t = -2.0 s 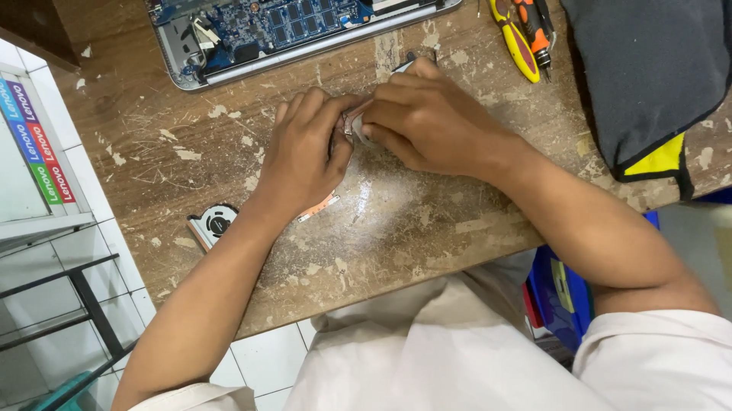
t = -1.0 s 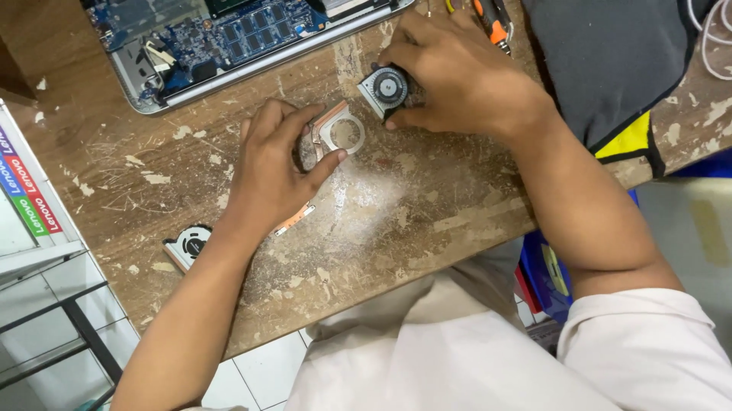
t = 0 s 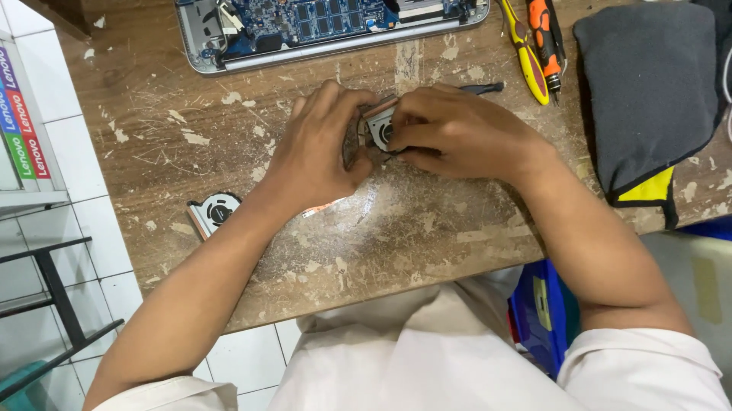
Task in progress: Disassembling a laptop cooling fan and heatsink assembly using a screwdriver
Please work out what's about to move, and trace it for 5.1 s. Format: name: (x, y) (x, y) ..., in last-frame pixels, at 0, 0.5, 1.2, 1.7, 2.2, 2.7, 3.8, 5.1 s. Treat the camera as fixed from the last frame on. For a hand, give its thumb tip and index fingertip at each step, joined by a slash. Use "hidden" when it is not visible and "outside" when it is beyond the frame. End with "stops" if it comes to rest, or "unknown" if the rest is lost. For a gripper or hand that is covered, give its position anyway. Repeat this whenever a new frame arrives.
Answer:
heatsink assembly with heat pipe and attached fan: (303, 194) (303, 194) (303, 193) (303, 194) (303, 194) (300, 181) (278, 158) (274, 164)
left hand: (365, 160)/(372, 104) (373, 153)/(370, 103) (384, 157)/(375, 97) (383, 159)/(375, 97) (382, 150)/(378, 94) (389, 157)/(381, 100) (368, 138)/(363, 146) (361, 138)/(377, 120)
right hand: (401, 153)/(397, 148) (407, 155)/(392, 110) (406, 154)/(386, 116) (406, 153)/(390, 115) (398, 155)/(386, 96) (398, 160)/(397, 108) (417, 119)/(396, 94) (396, 143)/(383, 117)

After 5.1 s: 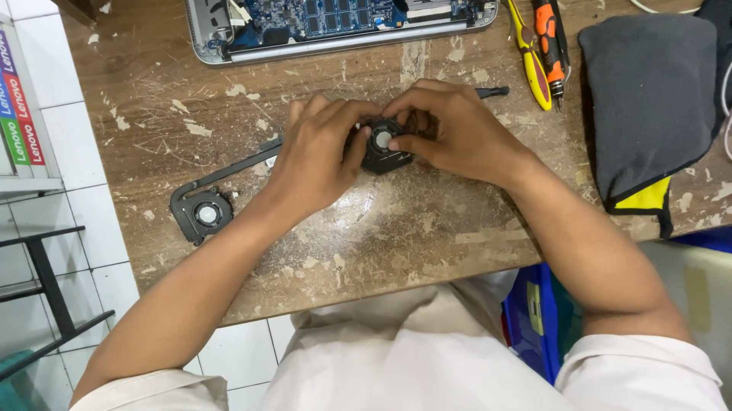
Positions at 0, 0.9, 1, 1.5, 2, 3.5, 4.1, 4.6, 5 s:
heatsink assembly with heat pipe and attached fan: (273, 158) (298, 145) (297, 140) (303, 137) (304, 134) (283, 152) stops
small black laptop cooling fan: (383, 140) (395, 133) (392, 130) (402, 132) (424, 133) (396, 136) stops
orange and black screwdriver: (549, 43) (558, 12) (551, 10) outside (489, 51) (468, 60) (459, 90) (459, 68) (434, 74)
left hand: (362, 135)/(378, 118) (391, 147)/(390, 121) (392, 154)/(386, 119) (405, 158)/(398, 120) (419, 155)/(420, 114) (399, 129)/(393, 120) (395, 129)/(388, 124) (403, 146)/(387, 108) (405, 158)/(386, 123)
right hand: (396, 141)/(385, 116) (554, 46)/(569, 31) (546, 49)/(562, 36) (550, 4)/outside (470, 58)/(497, 43) (457, 64)/(494, 39) (438, 108)/(474, 62) (442, 92)/(490, 27) (425, 93)/(460, 39)

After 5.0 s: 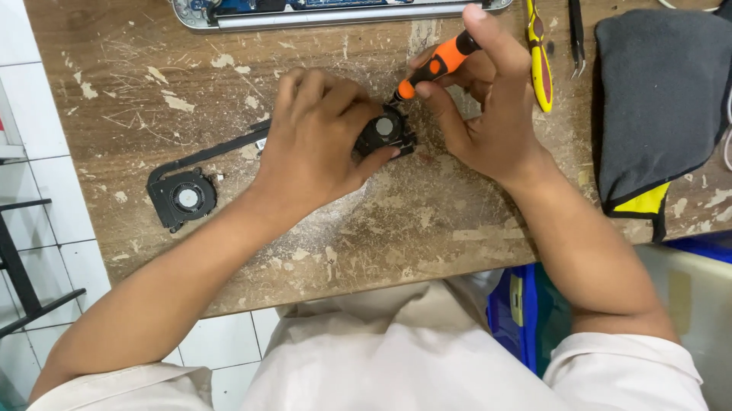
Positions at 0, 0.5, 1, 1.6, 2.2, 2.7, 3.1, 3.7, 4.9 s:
orange and black screwdriver: (438, 64) (431, 64) (415, 77) (417, 71) (412, 68) (405, 74) (408, 70) (401, 66) (465, 50)
right hand: (424, 83)/(471, 26) (417, 81)/(458, 26) (411, 97)/(433, 50) (394, 92)/(423, 41) (406, 92)/(423, 35) (394, 97)/(413, 43) (392, 97)/(414, 42) (383, 96)/(398, 29) (424, 70)/(502, 9)

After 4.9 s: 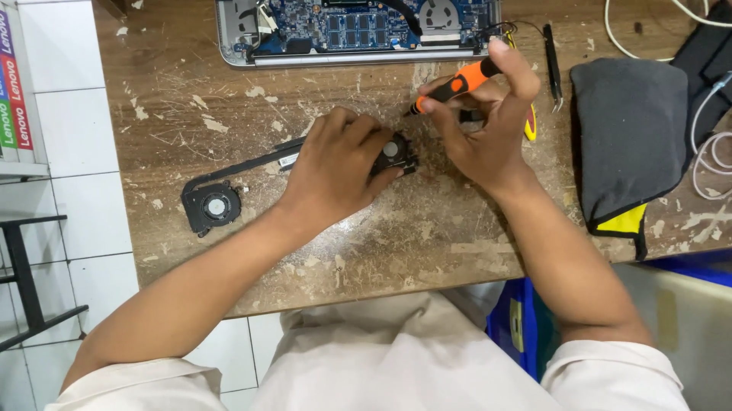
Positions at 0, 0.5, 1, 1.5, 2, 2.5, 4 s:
orange and black screwdriver: (457, 86) (425, 84) (434, 81) (454, 80) (449, 87) (450, 88) (456, 98)
left hand: (400, 173)/(387, 139) (399, 173)/(386, 132) (400, 171)/(385, 133) (389, 125)/(382, 102) (388, 124)/(383, 114) (390, 125)/(383, 119) (386, 136)/(376, 135)
right hand: (425, 101)/(485, 55) (418, 91)/(437, 77) (427, 87)/(452, 70) (458, 70)/(475, 53) (453, 75)/(471, 59) (454, 75)/(474, 59) (445, 95)/(478, 77)

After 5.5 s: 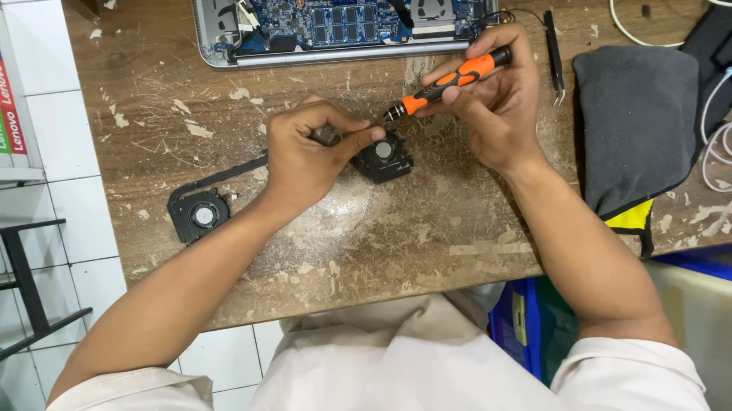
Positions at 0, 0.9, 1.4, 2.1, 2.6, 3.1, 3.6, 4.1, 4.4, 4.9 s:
small black laptop cooling fan: (383, 150) (383, 150) (383, 150) (383, 150) (383, 151) (373, 131) stops
orange and black screwdriver: (447, 85) (455, 84) (456, 81) (452, 81) (484, 61) (452, 94) (435, 103) (426, 108) (424, 113) (422, 116)
left hand: (377, 134)/(364, 129) (370, 130)/(369, 119) (371, 124)/(367, 119) (373, 127)/(370, 123) (396, 192)/(390, 124) (389, 167)/(387, 132) (388, 169)/(387, 133) (389, 170)/(386, 139) (390, 170)/(387, 140) (392, 165)/(387, 139)
right hand: (446, 88)/(472, 57) (453, 88)/(485, 58) (453, 84)/(485, 55) (446, 81)/(476, 53) (473, 61)/outside (434, 113)/(479, 60) (422, 122)/(457, 69) (417, 123)/(448, 77) (416, 131)/(439, 84) (414, 132)/(436, 87)

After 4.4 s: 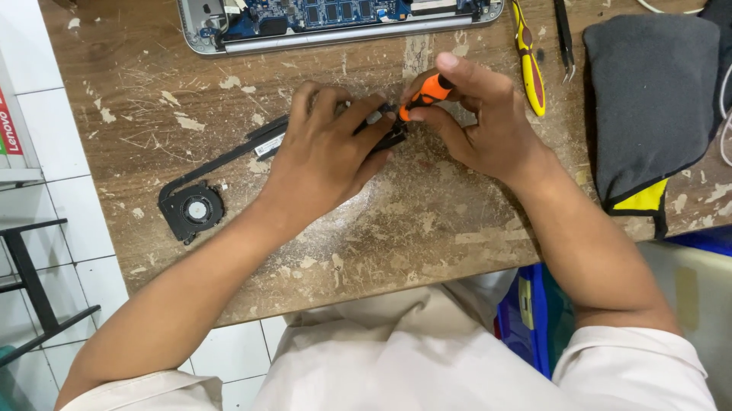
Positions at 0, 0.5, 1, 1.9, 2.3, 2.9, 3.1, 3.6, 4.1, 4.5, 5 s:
orange and black screwdriver: (427, 95) (425, 98) (420, 103) (417, 102) (420, 100) (414, 98) (412, 107) (425, 94) (411, 103) (416, 104) (415, 98)
right hand: (418, 115)/(443, 61) (416, 116)/(440, 66) (410, 125)/(428, 72) (417, 121)/(429, 72) (420, 121)/(433, 70) (392, 127)/(419, 75) (405, 124)/(420, 87) (401, 123)/(436, 66) (398, 128)/(412, 74) (402, 124)/(423, 73) (407, 124)/(424, 68)

